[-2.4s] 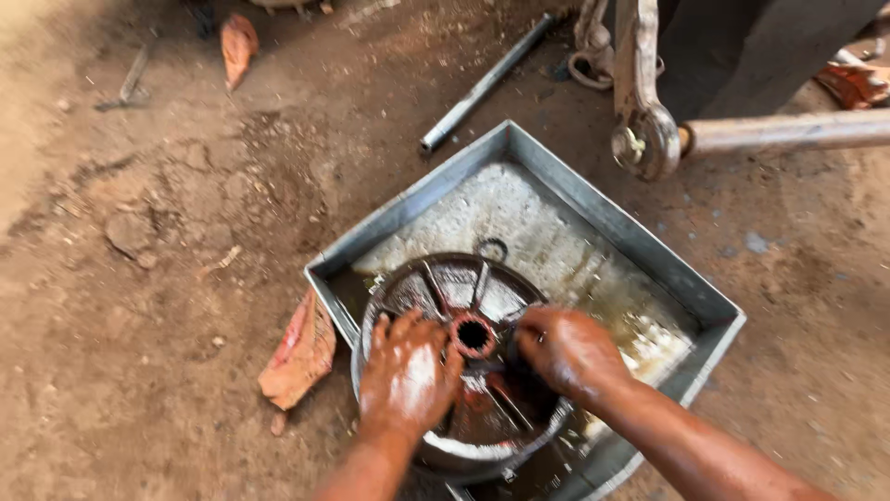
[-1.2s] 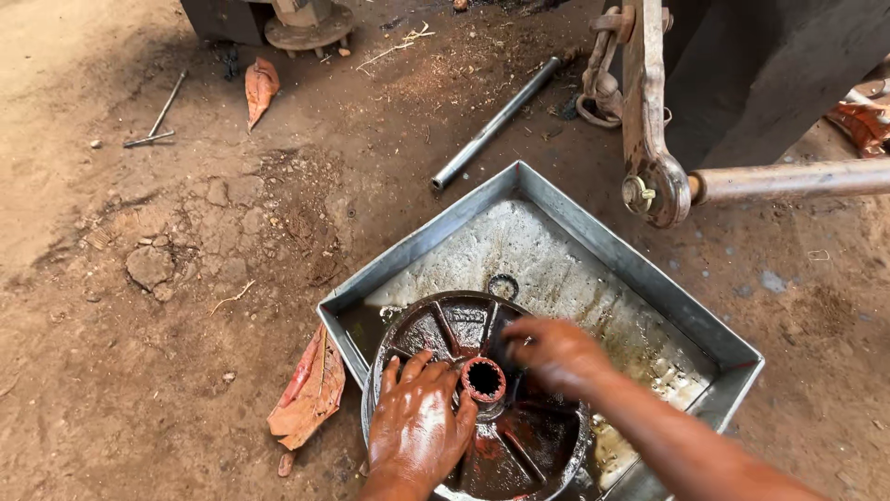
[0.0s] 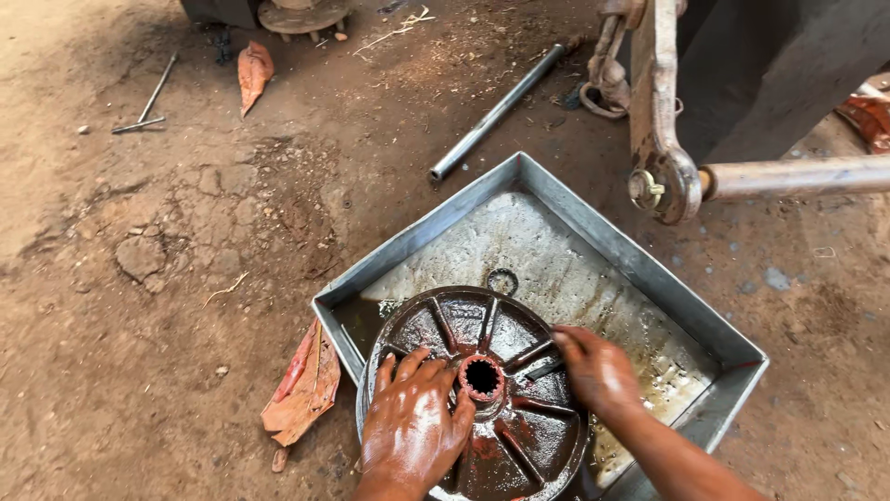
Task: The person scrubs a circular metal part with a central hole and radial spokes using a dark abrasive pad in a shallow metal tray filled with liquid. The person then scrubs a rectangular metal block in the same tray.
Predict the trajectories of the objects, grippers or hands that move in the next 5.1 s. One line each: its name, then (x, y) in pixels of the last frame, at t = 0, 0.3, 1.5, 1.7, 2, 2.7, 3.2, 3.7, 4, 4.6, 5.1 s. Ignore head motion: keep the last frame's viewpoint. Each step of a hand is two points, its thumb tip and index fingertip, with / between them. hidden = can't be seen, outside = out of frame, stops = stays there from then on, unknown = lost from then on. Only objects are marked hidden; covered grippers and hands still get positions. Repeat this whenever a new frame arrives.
dark abrasive scrub pad: (558, 372) (568, 377) hidden hidden (691, 331) (671, 309) (637, 310) (606, 312) (548, 378) (529, 370) (517, 326)
right hand: (560, 328)/(562, 323) (576, 328)/(566, 325) (587, 380)/(583, 386) (612, 345)/(610, 367) (712, 268)/(697, 310) (685, 252)/(676, 282) (683, 253)/(672, 284) (585, 323)/(589, 313) (567, 411)/(545, 375) (533, 376)/(538, 361) (538, 331)/(535, 321)

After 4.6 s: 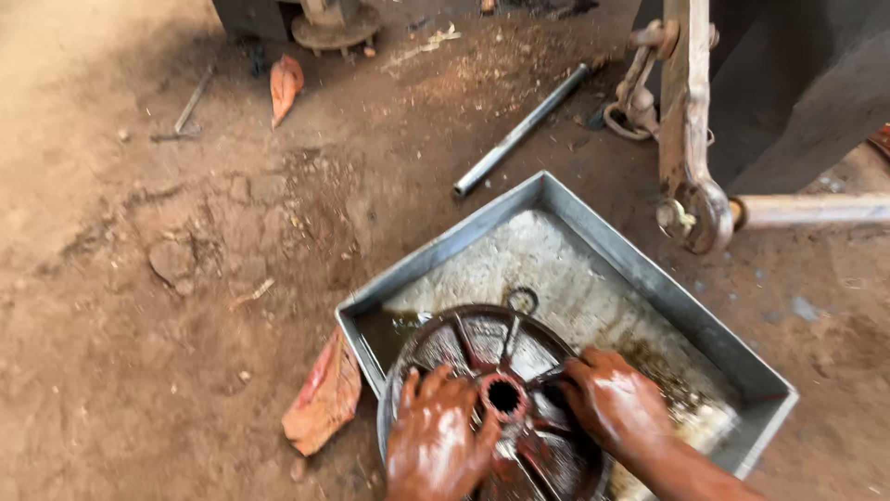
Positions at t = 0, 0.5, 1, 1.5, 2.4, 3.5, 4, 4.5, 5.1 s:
dark abrasive scrub pad: (556, 390) (546, 344) (524, 360) (523, 350) (488, 319) (451, 348) (427, 373) (443, 385) (452, 442)
left hand: (496, 408)/(480, 379) (496, 407)/(478, 382) (492, 402)/(479, 372) (493, 410)/(475, 385) (494, 411)/(477, 385) (460, 374)/(415, 328) (409, 368)/(394, 343) (402, 370)/(398, 349) (407, 372)/(399, 349)
right hand: (561, 397)/(566, 381) (568, 351)/(564, 339) (537, 400)/(511, 355) (536, 331)/(530, 325) (490, 328)/(484, 315) (435, 345)/(433, 350) (444, 373)/(446, 357) (431, 393)/(436, 386) (465, 439)/(466, 402)

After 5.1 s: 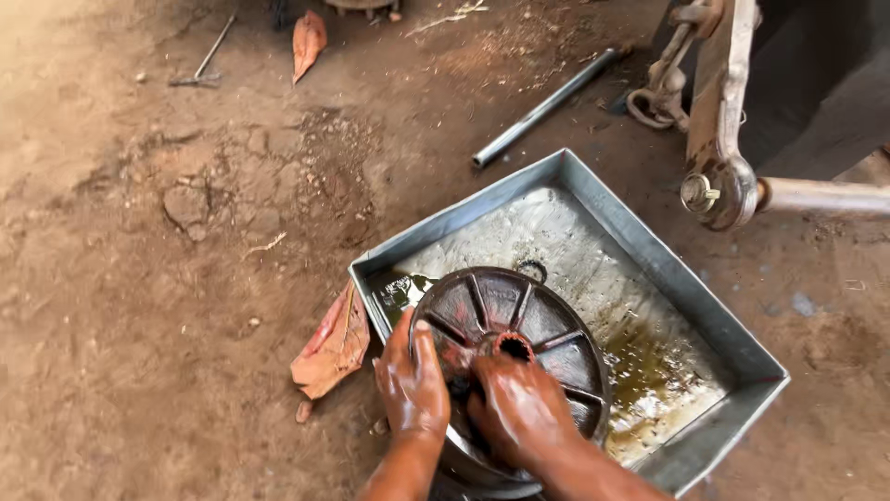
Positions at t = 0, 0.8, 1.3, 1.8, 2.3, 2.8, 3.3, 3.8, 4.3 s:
ribbed round metal brake drum: (503, 376) (503, 376) (503, 376) (503, 376) (503, 376) (519, 367) (574, 321) (636, 335) (617, 346)
dark abrasive scrub pad: (469, 392) (539, 466) (558, 460) (584, 425) (555, 458) hidden hidden hidden hidden
left hand: (429, 323)/(419, 303) (432, 321)/(413, 303) (441, 442)/(412, 394) (472, 497)/(454, 454) (380, 420)/(385, 434) (416, 385)/(442, 392) (574, 262)/(530, 271) (705, 289)/(643, 263) (650, 311)/(589, 275)
right hand: (481, 391)/(484, 357) (542, 492)/(530, 459) (554, 482)/(543, 440) (591, 421)/(585, 402) (566, 460)/(567, 438) (488, 444)/(522, 416) (652, 320)/(624, 323) (542, 474)/(538, 463) (593, 462)/(594, 413)

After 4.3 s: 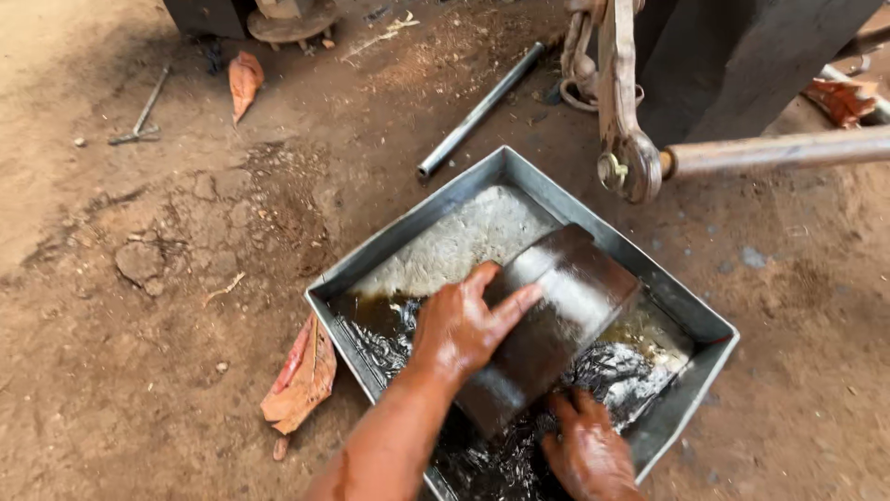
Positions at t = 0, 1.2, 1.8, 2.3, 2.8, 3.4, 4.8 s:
ribbed round metal brake drum: (540, 327) (544, 312) (544, 308) (530, 323) (515, 328) (528, 327) (509, 326)
dark abrasive scrub pad: hidden (564, 275) (601, 245) (600, 235) (552, 234) hidden (530, 228)
left hand: (541, 289)/(496, 265) (538, 223)/(531, 253) (543, 225)/(534, 248) (552, 224)/(534, 237) (544, 228)/(522, 244) (553, 223)/(535, 221) (517, 235)/(493, 250)
right hand: (548, 443)/(545, 396) (566, 290)/(575, 266) (587, 240)/(590, 231) (579, 241)/(580, 237) (566, 210)/(583, 208) (555, 209)/(569, 214) (538, 233)/(536, 212)

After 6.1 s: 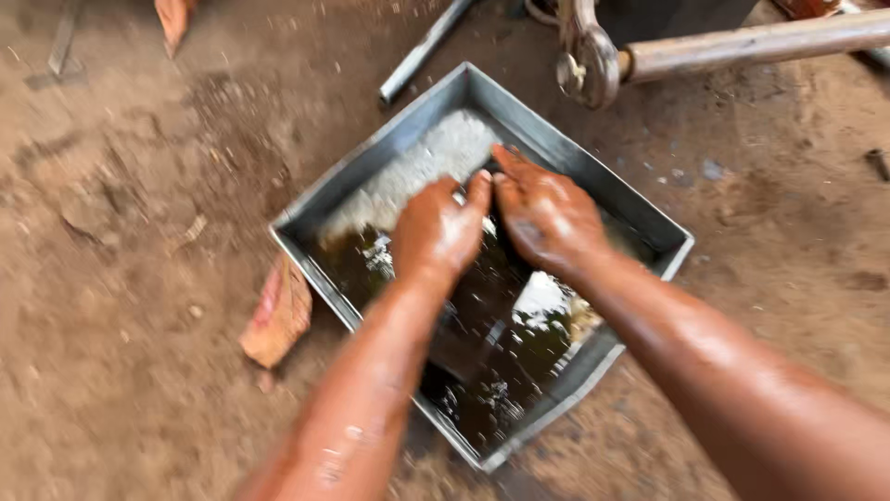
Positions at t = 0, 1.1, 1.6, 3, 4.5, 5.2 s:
ribbed round metal brake drum: (476, 285) (475, 279) (473, 272) (468, 281) (466, 264) (465, 295)
dark abrasive scrub pad: (495, 170) (496, 168) (511, 161) (504, 171) (527, 170) (501, 167)
left hand: (479, 178)/(448, 187) (461, 182)/(448, 217) (463, 182)/(450, 228) (474, 179)/(451, 197) (443, 160)/(453, 173) (418, 150)/(429, 199)
right hand: (498, 187)/(499, 150) (499, 145)/(507, 145) (513, 162)/(513, 146) (514, 184)/(522, 156) (509, 175)/(508, 164) (452, 195)/(450, 180)

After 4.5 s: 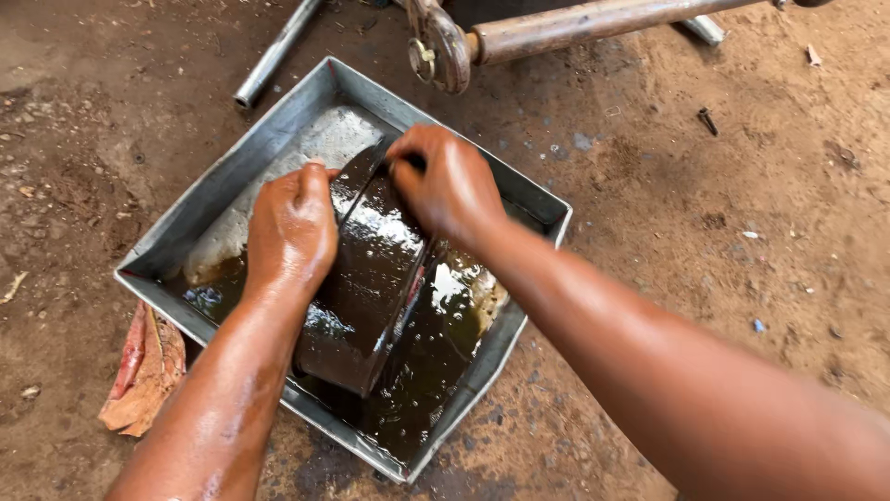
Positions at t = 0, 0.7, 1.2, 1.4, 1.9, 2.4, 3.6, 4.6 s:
ribbed round metal brake drum: (364, 271) (370, 304) (362, 305) (368, 290) (367, 301) (360, 297) (366, 269) (331, 279)
dark abrasive scrub pad: (412, 163) (385, 163) (368, 163) (393, 158) (369, 180) (374, 180) (343, 167) (356, 177)
left hand: (316, 162)/(335, 175) (285, 153)/(312, 206) (322, 174)/(326, 237) (352, 192)/(338, 225) (338, 188)/(334, 228) (327, 193)/(329, 234) (340, 208)/(332, 249) (310, 182)/(304, 217)
right hand: (393, 170)/(391, 159) (335, 199)/(333, 183) (366, 190)/(370, 147) (394, 158)/(393, 147) (368, 184)/(378, 160) (375, 180)/(385, 147) (331, 168)/(325, 150) (354, 174)/(367, 128)

